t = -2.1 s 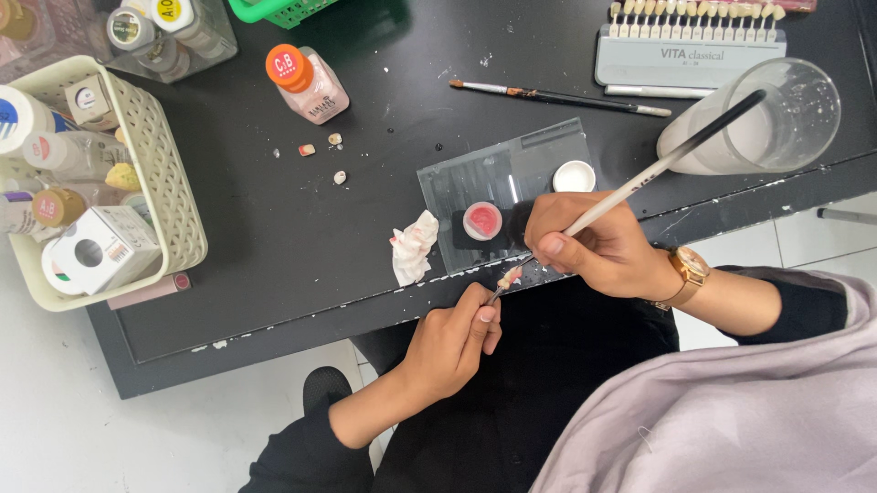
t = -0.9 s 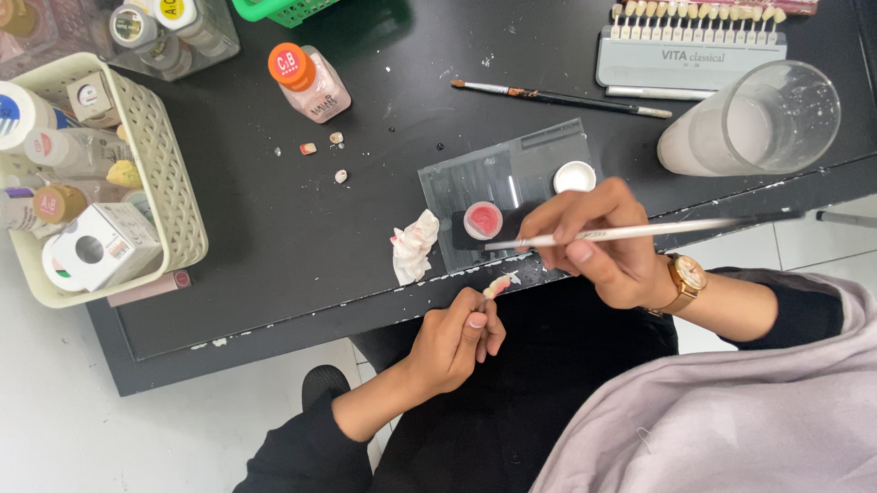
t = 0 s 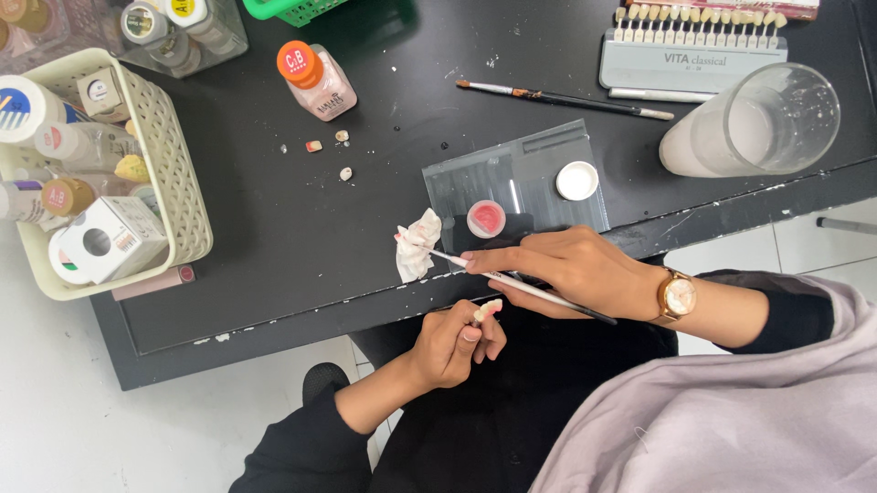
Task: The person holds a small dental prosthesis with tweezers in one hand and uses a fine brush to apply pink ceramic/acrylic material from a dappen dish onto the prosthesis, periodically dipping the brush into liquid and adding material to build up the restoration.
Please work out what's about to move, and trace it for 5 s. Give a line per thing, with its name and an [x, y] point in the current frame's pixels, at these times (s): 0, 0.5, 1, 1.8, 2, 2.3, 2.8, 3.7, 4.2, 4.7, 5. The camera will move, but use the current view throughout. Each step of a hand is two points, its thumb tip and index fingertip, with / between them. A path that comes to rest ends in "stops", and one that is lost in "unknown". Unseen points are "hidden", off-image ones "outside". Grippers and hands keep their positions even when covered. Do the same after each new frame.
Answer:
fine brush with white and black handle: [523, 288] [528, 289] [532, 287] [658, 173] [664, 163] [648, 195] [647, 201] [641, 199] [644, 196] [652, 200] [664, 196]
small pink and ivory dental prosthesis: [488, 310] [491, 307] [491, 305] [508, 279] stops
metal locking tweezers: [473, 327] [475, 326] [475, 324] [487, 307] stops
left hand: [473, 330]/[492, 330] [477, 328]/[491, 331] [476, 328]/[491, 329] [489, 306]/[493, 319] stops
right hand: [499, 289]/[467, 263] [497, 291]/[481, 264] [503, 286]/[493, 267] [577, 218]/[555, 210] [588, 228]/[566, 228] [560, 253]/[548, 253] [555, 260]/[544, 253] [556, 260]/[545, 255] [560, 257]/[546, 254] [561, 259]/[549, 255] [564, 251]/[552, 252]

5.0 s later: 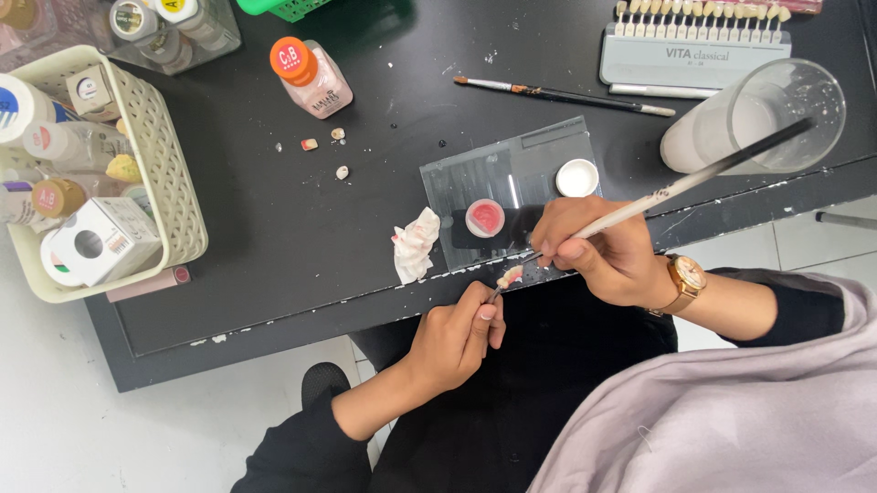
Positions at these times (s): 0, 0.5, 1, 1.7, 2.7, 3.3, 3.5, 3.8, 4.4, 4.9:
fine brush with white and black handle: [665, 193] [664, 197] [658, 202] [658, 201] [650, 204] [652, 197] [645, 198] [655, 193] stops

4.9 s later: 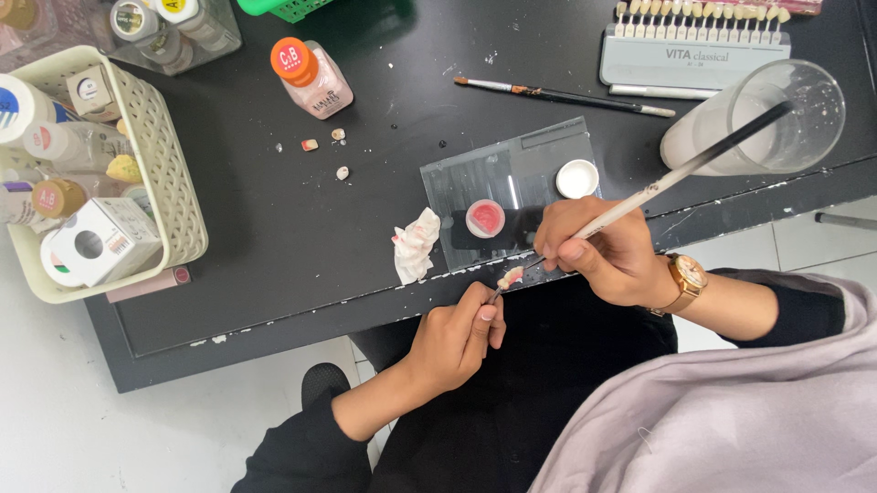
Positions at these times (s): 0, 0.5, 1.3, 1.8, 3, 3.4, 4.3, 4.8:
fine brush with white and black handle: [655, 188] [657, 184] [653, 199] [666, 200] [654, 198] [652, 199] [668, 202] [651, 211]
right hand: [565, 251]/[553, 252] [566, 247]/[556, 250] [562, 259]/[551, 254] [565, 254]/[553, 252] [563, 259]/[549, 256] [563, 260]/[549, 255] [567, 259]/[553, 256] [557, 267]/[544, 260]

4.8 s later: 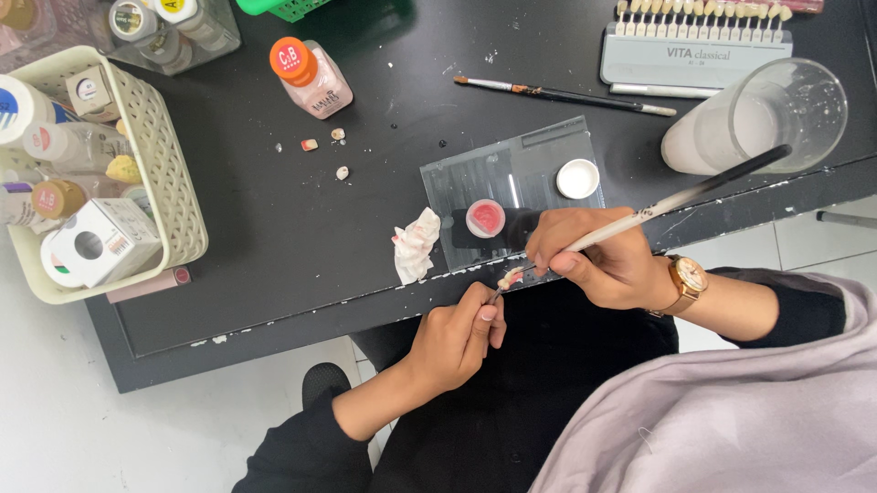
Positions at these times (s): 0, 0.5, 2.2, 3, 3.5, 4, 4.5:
fine brush with white and black handle: [652, 211] [651, 207] [644, 207] [653, 187] [656, 186] [650, 188] [658, 192]
right hand: [558, 266]/[545, 259] [558, 265]/[545, 260] [551, 262]/[538, 260] [568, 247]/[551, 255] stops

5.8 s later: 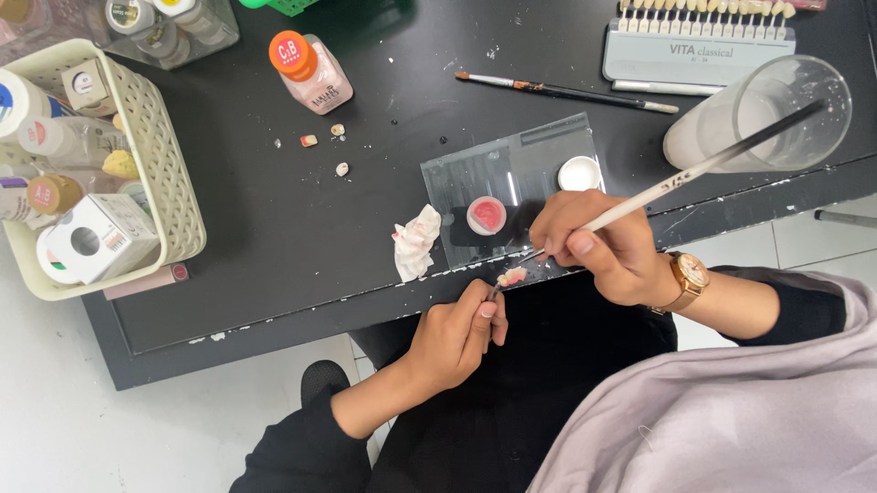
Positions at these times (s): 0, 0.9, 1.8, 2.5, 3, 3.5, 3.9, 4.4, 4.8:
fine brush with white and black handle: [667, 185] [647, 211] [646, 207] [653, 200] [658, 193] [690, 183] [660, 196] [660, 221] [675, 205]
small pink and ivory dental prosthesis: [511, 277] [511, 275] [510, 276] [510, 276] [510, 277] [513, 277] [514, 282] [501, 282] [489, 277]
right hand: [573, 240]/[553, 249] [555, 258]/[542, 266] [557, 255]/[543, 264] [561, 250]/[547, 260] [565, 246]/[549, 258] [590, 233]/[569, 234] [584, 218]/[572, 209] [574, 223]/[567, 208] [589, 225]/[580, 211]

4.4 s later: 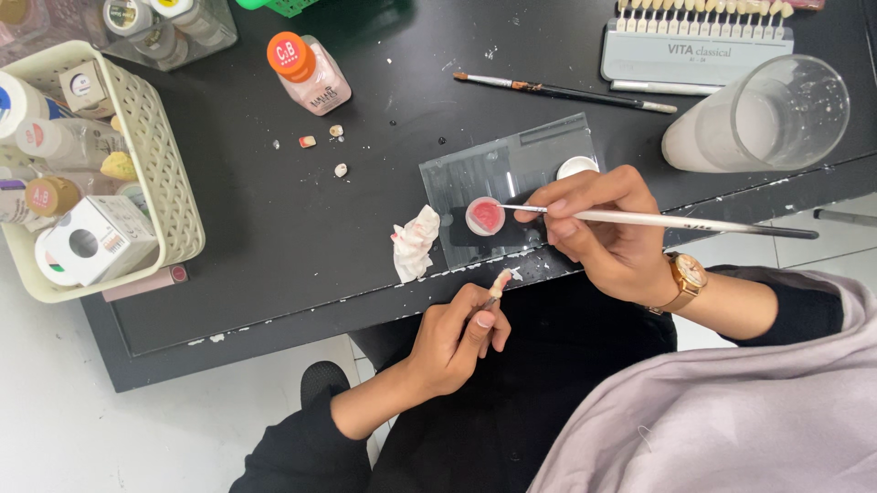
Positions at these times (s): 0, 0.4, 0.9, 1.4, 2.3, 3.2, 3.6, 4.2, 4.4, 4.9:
fine brush with white and black handle: [659, 220] [674, 205] [649, 223] [588, 311] [588, 327] [583, 332] [582, 331] [585, 330] [583, 325] [593, 306]
small pink and ivory dental prosthesis: [500, 282] [489, 277] [489, 276] [478, 263] [480, 263] [481, 266] [482, 271] [478, 270] [477, 271] [475, 283]
left hand: [489, 312]/[495, 316] [479, 303]/[485, 317] [476, 303]/[486, 317] [468, 297]/[482, 310] [469, 296]/[483, 310] [469, 299]/[480, 311] [472, 305]/[480, 308] [477, 307]/[485, 302] [480, 305]/[484, 299] [491, 307]/[480, 302]
right hand: [573, 223]/[566, 208] [588, 225]/[579, 211] [564, 225]/[572, 211] [534, 292]/[563, 288] [530, 297]/[555, 303] [523, 318]/[538, 314] [525, 312]/[552, 313] [528, 308]/[553, 309] [531, 309]/[556, 306] [530, 321]/[530, 294]

